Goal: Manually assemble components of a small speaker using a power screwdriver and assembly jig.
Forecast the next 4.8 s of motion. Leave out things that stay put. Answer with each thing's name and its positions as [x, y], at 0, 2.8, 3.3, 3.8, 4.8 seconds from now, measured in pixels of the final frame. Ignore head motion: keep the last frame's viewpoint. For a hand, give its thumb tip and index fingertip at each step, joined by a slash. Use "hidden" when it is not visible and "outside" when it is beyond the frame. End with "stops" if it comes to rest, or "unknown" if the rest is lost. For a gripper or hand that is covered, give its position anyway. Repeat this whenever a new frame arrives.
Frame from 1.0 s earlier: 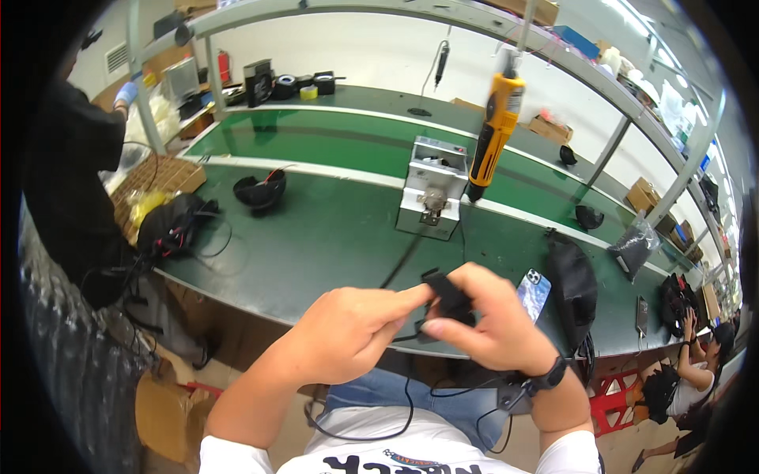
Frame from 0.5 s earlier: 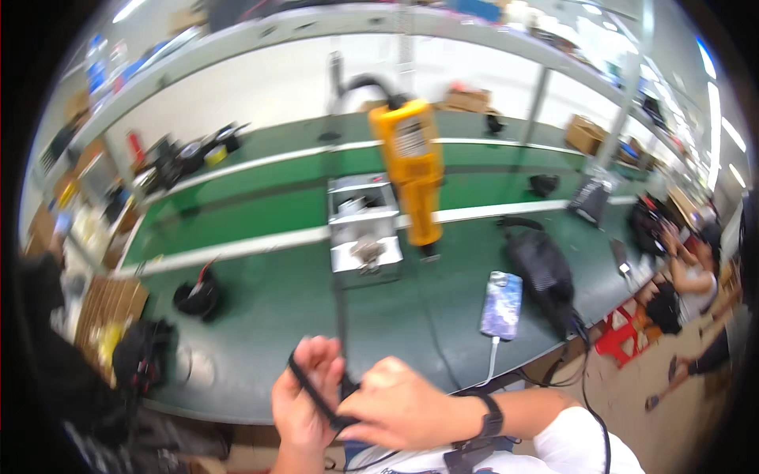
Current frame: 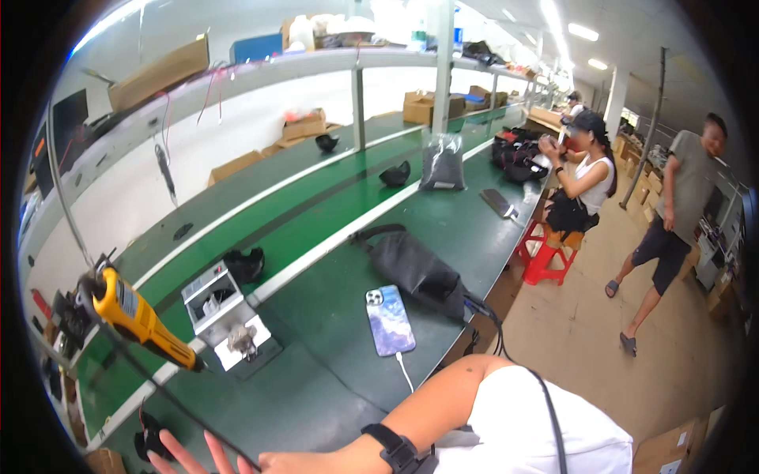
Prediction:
right hand: outside [487, 407]/[487, 421] [565, 371]/[567, 361] [365, 374]/[365, 369] [317, 213]/[312, 220]

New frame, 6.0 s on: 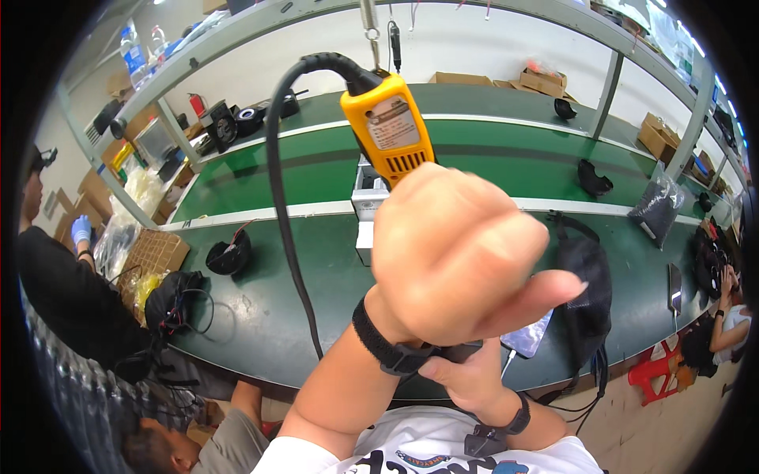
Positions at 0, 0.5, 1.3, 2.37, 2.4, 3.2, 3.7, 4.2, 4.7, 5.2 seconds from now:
black speaker housing with driver and wires: [230, 254] [230, 254] [230, 254] [380, 328] [387, 328] [446, 330] [443, 337] [436, 340] [564, 297] [568, 337]
thin black power cable: [445, 269] [445, 269] [445, 269] [445, 269] [445, 269] [445, 269] [445, 269] [445, 269] [438, 319] [369, 368]
left hand: [571, 278]/[531, 228] [453, 143]/[485, 171] [187, 471]/[217, 448] [370, 347]/[347, 290] [386, 350]/[362, 290] [434, 329]/[434, 290] [425, 334]/[433, 297] [423, 336]/[433, 297] [441, 378]/[448, 365] [403, 413]/[396, 385]
right hand: [418, 371]/[435, 303] [426, 377]/[417, 326] [447, 390]/[429, 331] [375, 334]/[394, 298] [385, 326]/[407, 293] [444, 319]/[457, 283] [440, 313]/[448, 292] [437, 318]/[446, 286] [578, 284]/[575, 265] [611, 368]/[610, 359]

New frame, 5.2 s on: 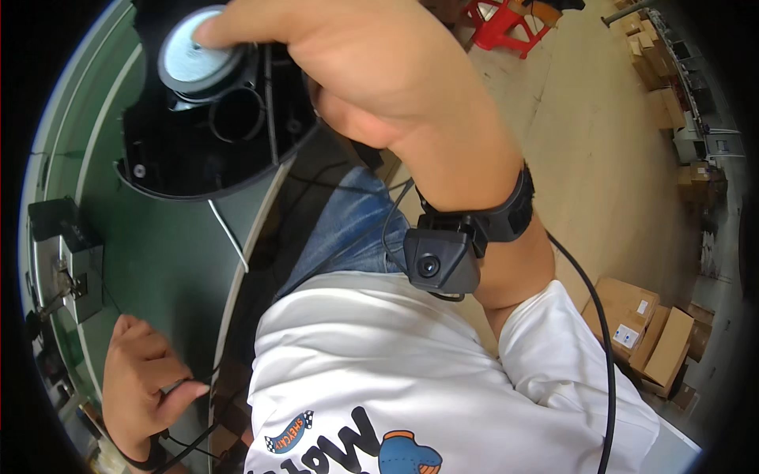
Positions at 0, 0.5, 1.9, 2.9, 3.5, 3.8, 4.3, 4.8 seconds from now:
black speaker housing with driver and wires: [219, 83] [185, 184] hidden [100, 400] [124, 435] [150, 433] [75, 394] [118, 358]
thin black power cable: [172, 387] [186, 409] [147, 330] [119, 349] [91, 329] [139, 357] [157, 386] [169, 375]
left hand: [213, 400]/[182, 384] [170, 429]/[158, 433] unknown
right hand: [224, 6]/[194, 8] [166, 138]/[155, 165] [77, 217]/[74, 211] [144, 393]/[127, 369] [150, 401]/[135, 381] [186, 407]/[170, 383] [104, 284]/[101, 265] [142, 257]/[140, 247]

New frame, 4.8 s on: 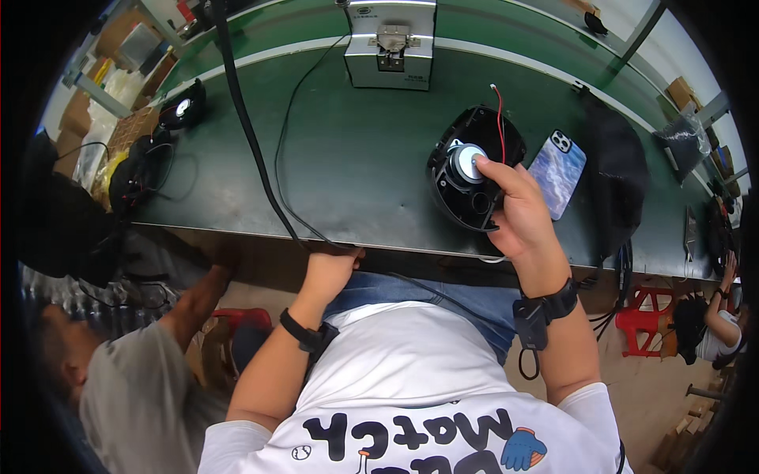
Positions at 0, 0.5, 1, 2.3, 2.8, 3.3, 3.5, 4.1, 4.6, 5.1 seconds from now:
yellow power screwdriver: outside outside outside outside outside outside outside outside [292, 1] outside
black speaker housing with driver and wires: [474, 168] [472, 174] [535, 180] [480, 108] [482, 102] [466, 113] [468, 111] [474, 110] [490, 105] [482, 119]
thin black power cable: [277, 166] [283, 143] [331, 70] stops
left hand: [361, 242]/[360, 244] [310, 250]/[318, 263] [197, 251]/[192, 238] [433, 113]/[461, 77] [461, 115]/[489, 79] [439, 91]/[393, 55] [394, 51]/[340, 54] [420, 38]/[440, 16] unknown
right hand: [480, 161]/[471, 149] [478, 164]/[469, 148] [541, 171]/[528, 150] [477, 103]/[484, 90] [475, 107]/[481, 89] [465, 102]/[473, 96] [474, 101]/[474, 96] [481, 103]/[482, 93] [487, 99]/[494, 87] [477, 109]/[487, 101]

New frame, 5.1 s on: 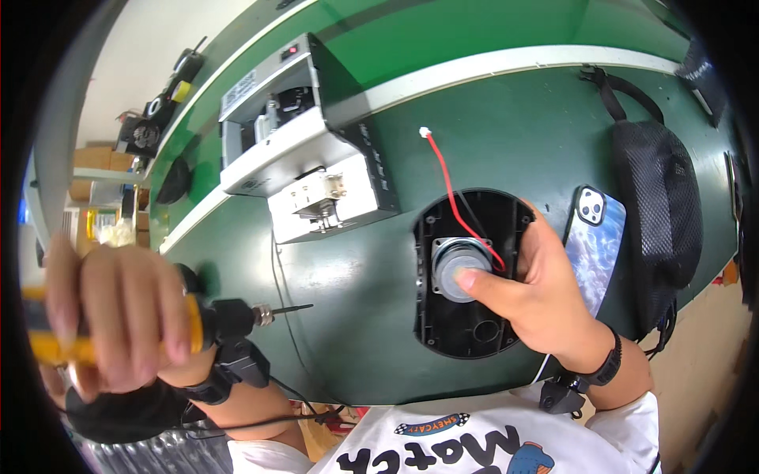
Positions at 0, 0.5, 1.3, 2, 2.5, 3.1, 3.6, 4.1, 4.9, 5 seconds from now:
yellow power screwdriver: [136, 326] [108, 256] [234, 375] [223, 316] [229, 359] [119, 258] [138, 210] [179, 335] [214, 298] [212, 302]
black speaker housing with driver and wires: [472, 273] [455, 252] [479, 260] [495, 252] [477, 260] [450, 263] [441, 268] [456, 263] [489, 246] [488, 249]
right hand: [461, 272]/[473, 211] [459, 250]/[464, 196] [444, 245]/[451, 205] [445, 243]/[453, 209] [441, 245]/[457, 207] [450, 257]/[461, 206] [451, 262]/[459, 204] [443, 260]/[452, 205] [437, 270]/[447, 215] [438, 270]/[448, 213]

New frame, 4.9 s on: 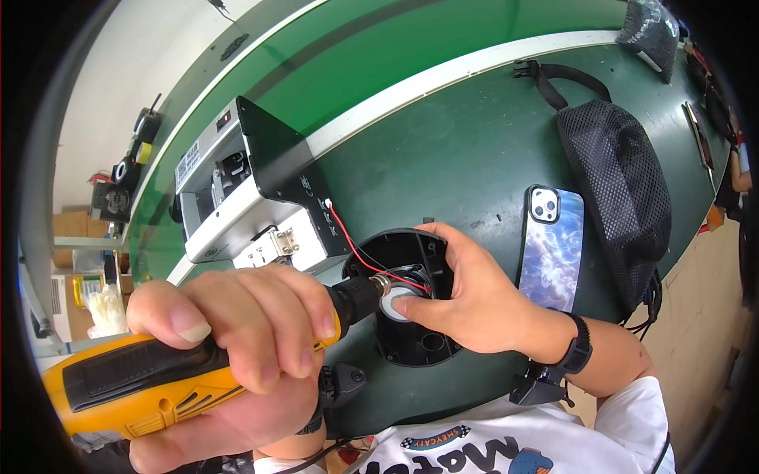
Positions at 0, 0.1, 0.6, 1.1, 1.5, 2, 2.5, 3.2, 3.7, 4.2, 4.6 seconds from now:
yellow power screwdriver: [202, 361] [200, 365] [246, 398] [282, 217] [195, 263] [343, 106] stops
black speaker housing with driver and wires: [409, 296] [408, 298] [406, 305] [412, 331] [399, 87] [421, 18] [425, 11] outside stops
black speaker housing with driver and wires: hidden hidden [172, 358] [172, 358] [172, 358] [172, 358] [181, 337] [365, 354] [382, 360] [381, 372] [374, 376]
left hand: outside/[167, 314] outside/[171, 316] outside/[283, 364] unknown
right hand: [396, 305]/[397, 249] [397, 305]/[397, 248] [395, 302]/[403, 253] [398, 297]/[397, 246] [390, 78]/[390, 82] outside [401, 374]/[440, 342] [377, 366]/[351, 297] [397, 377]/[366, 280] [393, 372]/[364, 301] [389, 381]/[359, 312]

